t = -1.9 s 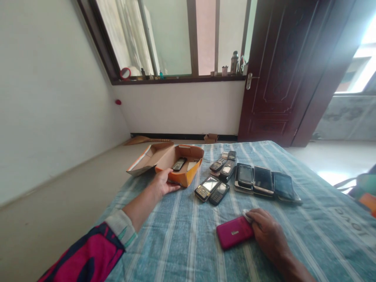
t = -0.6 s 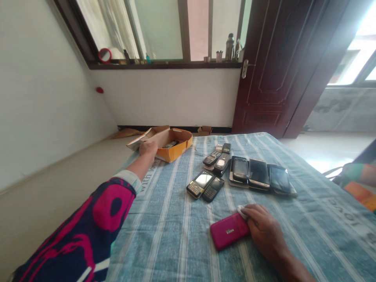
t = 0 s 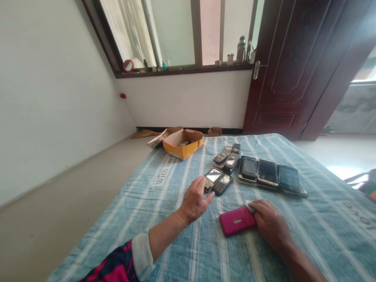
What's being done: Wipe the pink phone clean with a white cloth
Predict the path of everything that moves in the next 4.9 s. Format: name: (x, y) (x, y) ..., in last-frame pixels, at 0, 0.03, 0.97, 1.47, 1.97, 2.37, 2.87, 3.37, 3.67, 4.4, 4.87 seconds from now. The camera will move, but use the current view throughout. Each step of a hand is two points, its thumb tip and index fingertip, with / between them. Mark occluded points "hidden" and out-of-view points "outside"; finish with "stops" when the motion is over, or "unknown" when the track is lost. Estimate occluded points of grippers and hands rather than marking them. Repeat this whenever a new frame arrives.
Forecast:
pair of gold and black keypad phones: (218, 182) (218, 182) (218, 182) (218, 182) (218, 182) (218, 182) (218, 182) (216, 180) (211, 179) (170, 184) (178, 174)
left hand: (213, 193)/(209, 177) (215, 198)/(211, 180) (181, 186)/(180, 180) (186, 194)/(185, 184) unknown

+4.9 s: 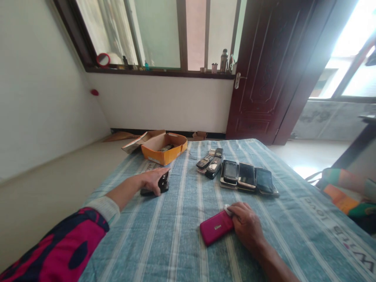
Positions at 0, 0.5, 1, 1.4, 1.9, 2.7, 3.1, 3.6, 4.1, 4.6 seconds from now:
black keypad phone: (213, 166) (209, 168) (205, 170) (173, 180) (158, 174) (153, 175) stops
silver keypad phone: (204, 161) (199, 167) (191, 176) (181, 185) (176, 191) stops
pair of pale pink and dark keypad phones: hidden hidden hidden (208, 169) (208, 169) (210, 168) (204, 186) (195, 199) (154, 196) (157, 202)
left hand: (160, 195)/(172, 170) (222, 169)/(210, 154) (202, 182)/(204, 165) (169, 191)/(174, 180) (162, 181)/(160, 167) (219, 176)/(209, 163) (202, 196)/(208, 176) (185, 209)/(193, 199) (148, 198)/(155, 186) unknown

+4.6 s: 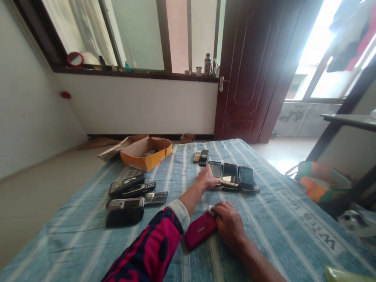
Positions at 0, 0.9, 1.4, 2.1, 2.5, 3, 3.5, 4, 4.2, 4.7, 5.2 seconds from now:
small gray smartphone: (216, 170) (207, 178) (168, 179) (159, 180) (159, 182) (157, 186) stops
glossy black smartphone: hidden hidden (172, 176) (166, 177) (168, 176) (160, 182) stops
large black smartphone: hidden (202, 191) (187, 188) (187, 188) (187, 188) (192, 190) (185, 209) (120, 253) (114, 252) (104, 256) (111, 255)

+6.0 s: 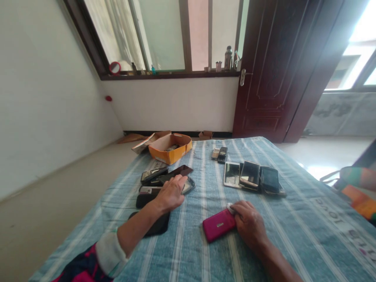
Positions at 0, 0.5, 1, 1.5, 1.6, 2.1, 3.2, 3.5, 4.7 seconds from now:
small gray smartphone: (186, 186) (171, 211) (169, 208) stops
glossy black smartphone: (179, 173) (179, 173) (185, 169) (189, 164) (191, 167) (189, 167) stops
gold smartphone: (250, 174) (250, 174) (250, 174) (250, 174) (250, 174) (250, 174) (250, 174) (250, 174) (189, 183)
left hand: (180, 196)/(188, 182) (176, 197)/(178, 185) (180, 180)/(181, 163) (192, 177)/(182, 158) (192, 174)/(188, 163) (183, 162)/(196, 168) (203, 179)/(199, 173) (251, 180)/(240, 169) (189, 192)/(193, 184)

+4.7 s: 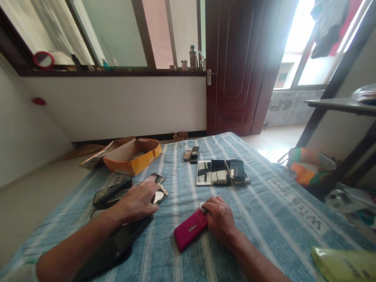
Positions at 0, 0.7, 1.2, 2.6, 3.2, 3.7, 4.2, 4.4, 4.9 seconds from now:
yellow-green smartphone: (219, 170) (216, 167) (182, 173) (133, 203) (130, 202) stops
stacked black and white smartphones: (237, 170) (237, 170) (237, 170) (237, 170) (237, 170) (237, 170) (235, 171) (235, 172) (212, 182)
left hand: (156, 207)/(161, 196) (221, 174)/(215, 166) (174, 167)/(178, 171) (122, 223)/(132, 192) (166, 193)/(169, 181) (253, 182)/(238, 163) (243, 187)/(235, 163) (242, 186)/(234, 165) (208, 197)/(211, 177)

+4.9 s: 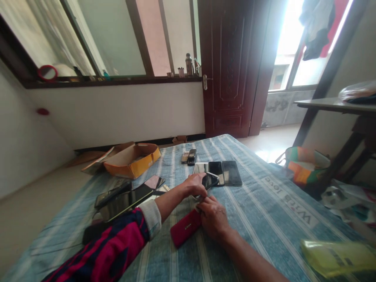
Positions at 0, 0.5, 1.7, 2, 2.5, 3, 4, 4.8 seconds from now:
stacked black and white smartphones: (207, 183) (137, 243) (90, 259) (88, 260) (82, 255) stops
white smartphone: (200, 170) (200, 170) (200, 170) (200, 170) (200, 170) (200, 173) (174, 179) (146, 186)
left hand: (204, 197)/(208, 178) (113, 281)/(144, 227) (69, 276)/(99, 242) (94, 251)/(104, 241) (206, 185)/(202, 175) (208, 181)/(202, 170) (177, 185)/(180, 171) unknown

